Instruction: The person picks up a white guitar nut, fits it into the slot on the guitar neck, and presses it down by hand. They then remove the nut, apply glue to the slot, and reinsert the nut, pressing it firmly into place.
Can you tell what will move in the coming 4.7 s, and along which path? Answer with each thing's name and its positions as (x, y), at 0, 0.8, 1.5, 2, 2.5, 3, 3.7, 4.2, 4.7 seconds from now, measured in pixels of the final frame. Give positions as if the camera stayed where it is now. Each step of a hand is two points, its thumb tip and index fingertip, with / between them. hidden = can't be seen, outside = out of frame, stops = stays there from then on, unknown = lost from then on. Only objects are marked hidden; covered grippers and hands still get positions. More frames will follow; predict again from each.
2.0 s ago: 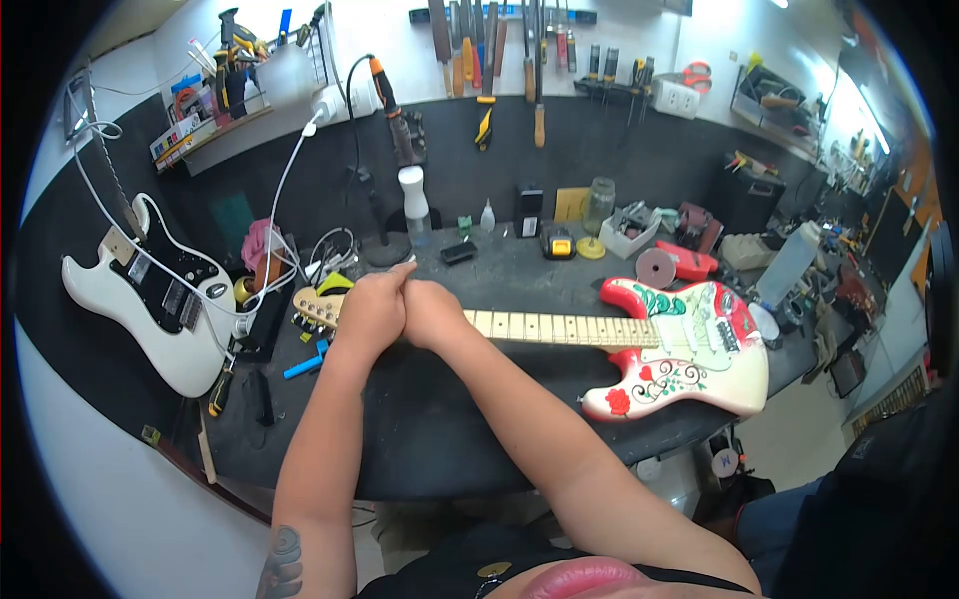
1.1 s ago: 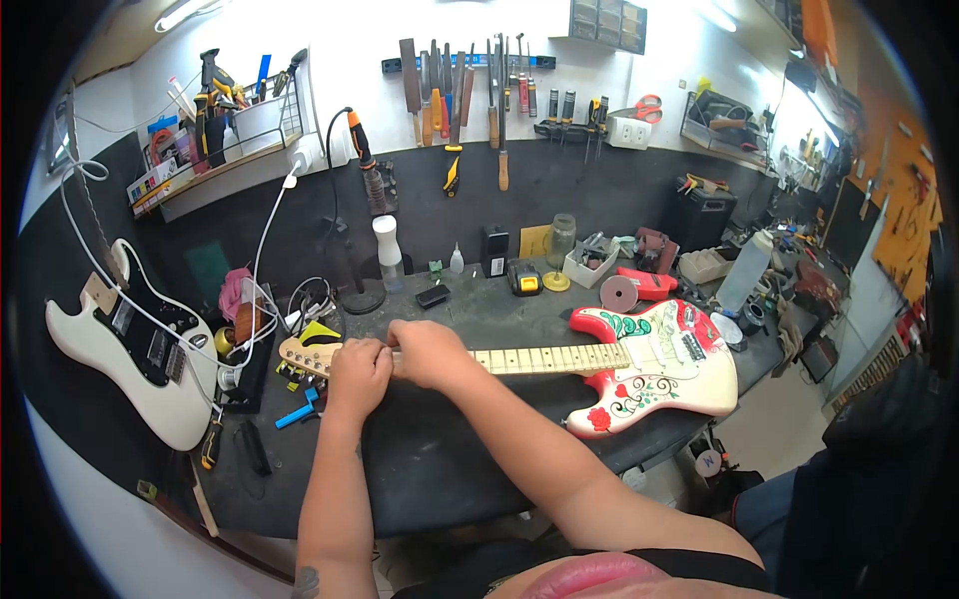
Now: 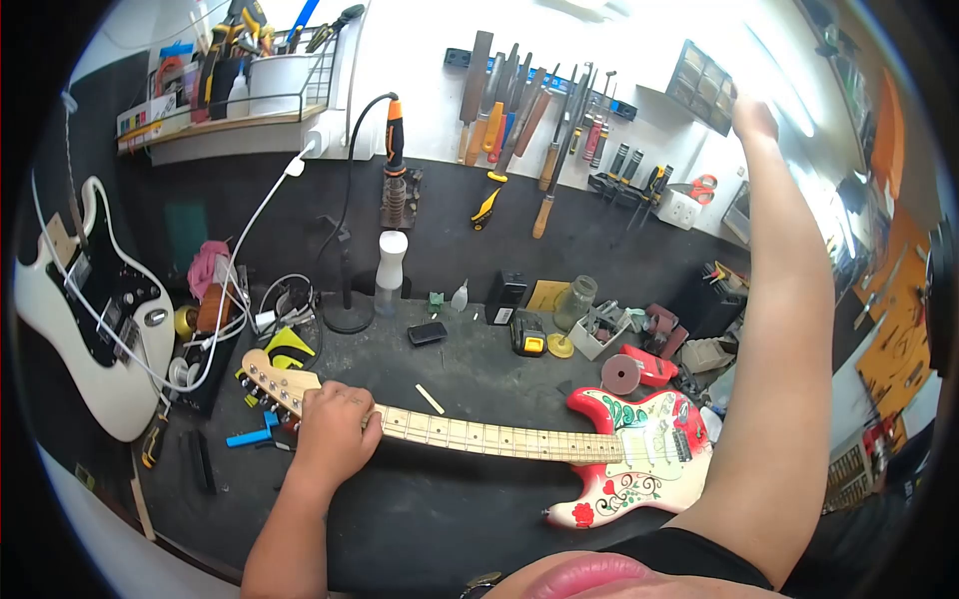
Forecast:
left hand: (375, 418)/(368, 413) (374, 418)/(369, 411) (376, 417)/(368, 411) (373, 417)/(369, 410) (373, 417)/(367, 411) (355, 402)/(353, 387) (331, 414)/(327, 409) (308, 389)/(309, 377) (308, 417)/(303, 403)
right hand: (740, 95)/(742, 94) (735, 89)/(738, 93) (725, 88)/(732, 103) (729, 84)/(733, 92) (751, 95)/(748, 91) (728, 68)/(715, 58) (358, 394)/(357, 382) (402, 427)/(406, 418) (373, 448)/(368, 414)

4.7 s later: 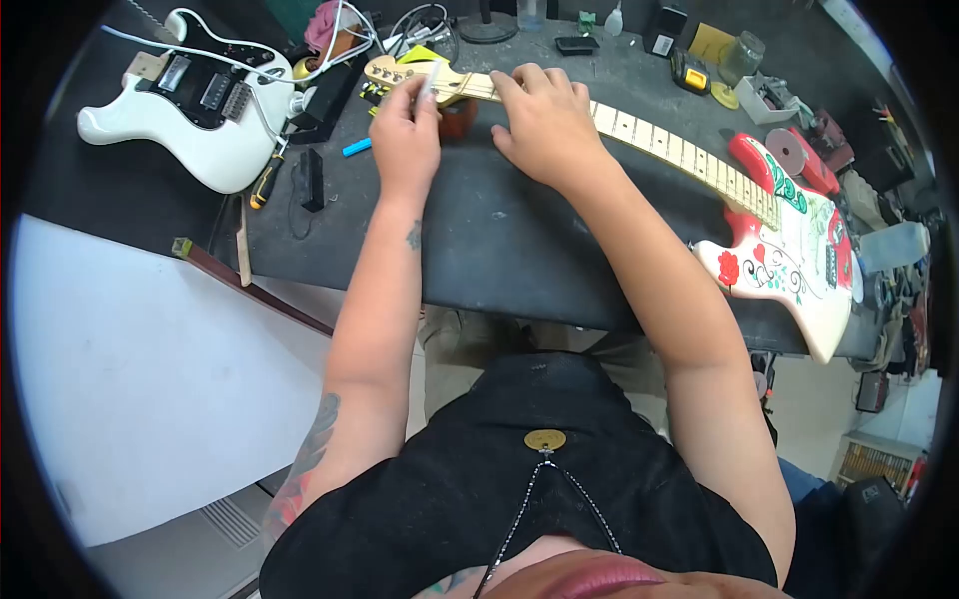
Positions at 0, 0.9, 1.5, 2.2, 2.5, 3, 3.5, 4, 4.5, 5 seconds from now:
white guitar nut: (430, 79) (443, 111) (454, 88) (446, 81) (445, 83) (450, 82) (451, 83) (451, 85) (443, 90) (452, 81)
left hand: (430, 94)/(426, 83) (448, 109)/(446, 96) (449, 99)/(447, 94) (436, 93)/(441, 91) (436, 93)/(441, 90) (442, 93)/(444, 90) (443, 93)/(444, 92) (441, 96)/(442, 96) (440, 103)/(434, 93) (443, 92)/(446, 86)
right hand: (503, 126)/(500, 87) (488, 134)/(479, 95) (491, 128)/(477, 91) (469, 100)/(475, 86) (472, 98)/(491, 91) (472, 95)/(489, 84) (471, 96)/(484, 79) (471, 98)/(468, 73) (476, 98)/(472, 74) (472, 84)/(464, 69)

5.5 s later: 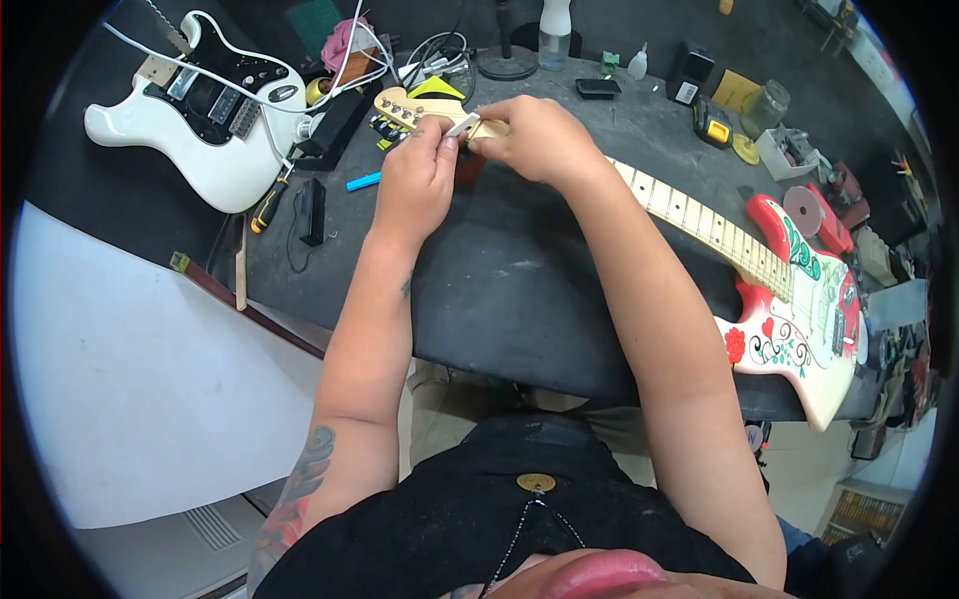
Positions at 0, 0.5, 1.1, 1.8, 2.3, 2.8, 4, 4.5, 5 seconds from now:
white guitar nut: (463, 126) (458, 127) (453, 136) (463, 147) (476, 129) (482, 121) (483, 119) (483, 120) (472, 135)
left hand: (450, 133)/(452, 132) (450, 137)/(449, 134) (453, 152)/(447, 136) (458, 166)/(460, 144) (467, 152)/(468, 132) (472, 146)/(474, 121) (469, 147)/(475, 120) (469, 147)/(477, 121) (477, 160)/(474, 124)
right hand: (476, 142)/(484, 115) (477, 146)/(506, 124) (483, 148)/(506, 128) (484, 146)/(505, 127) (487, 152)/(505, 129) (485, 150)/(502, 122) stops

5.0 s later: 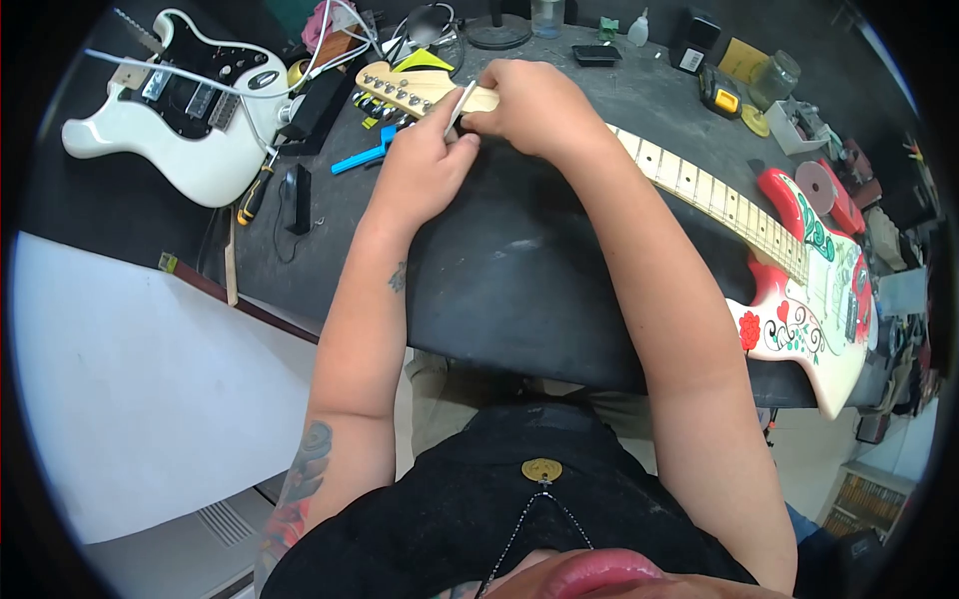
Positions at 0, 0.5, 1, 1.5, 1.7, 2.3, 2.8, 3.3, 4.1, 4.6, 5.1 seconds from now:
white guitar nut: (460, 106) (463, 99) (449, 94) (462, 96) (462, 95) (463, 98) (469, 90) (457, 94) (450, 68) (466, 96) (468, 93)
left hand: (466, 133)/(462, 95) (451, 127)/(457, 95) (442, 129)/(442, 88) (454, 140)/(462, 100) (451, 144)/(461, 102) (448, 141)/(459, 101) (454, 126)/(466, 91) (438, 126)/(447, 87) (436, 103)/(442, 64) (445, 134)/(458, 95) (447, 133)/(460, 97)

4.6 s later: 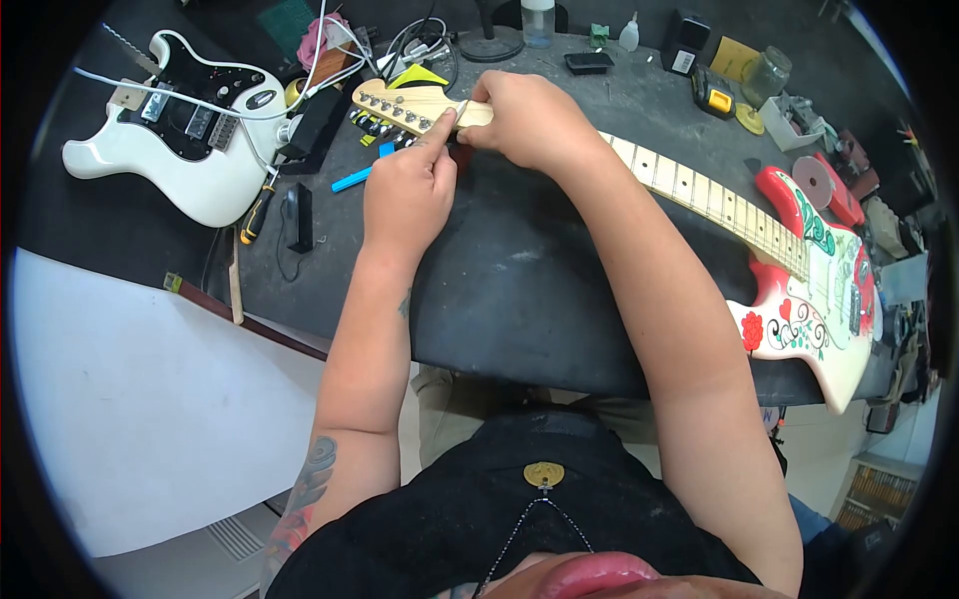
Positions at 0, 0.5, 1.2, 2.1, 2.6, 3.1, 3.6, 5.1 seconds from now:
left hand: (441, 149)/(452, 110) (444, 149)/(455, 112) (449, 143)/(458, 110) (448, 140)/(460, 105) (451, 139)/(460, 105) (451, 139)/(461, 104) (455, 144)/(459, 106) (443, 247)/(423, 198)

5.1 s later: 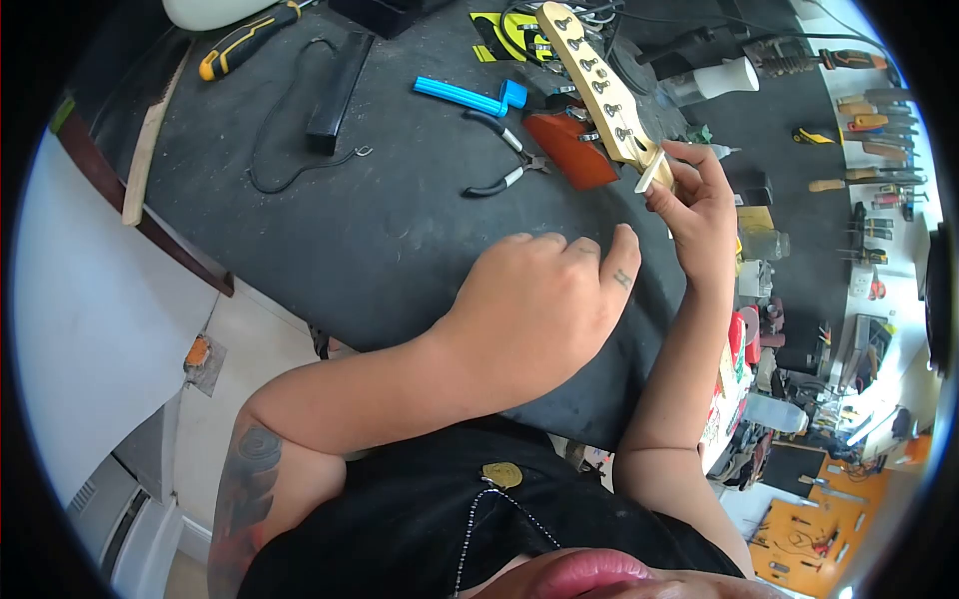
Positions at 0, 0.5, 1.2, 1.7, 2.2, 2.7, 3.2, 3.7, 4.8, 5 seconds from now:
left hand: (591, 300)/(610, 238) (589, 308)/(612, 237) (644, 175)/(627, 169) (637, 189)/(642, 162) stops
right hand: (642, 181)/(659, 150) (640, 182)/(659, 149) (643, 185)/(657, 150) (642, 182)/(656, 151) (643, 181)/(658, 151) (665, 189)/(673, 164) stops

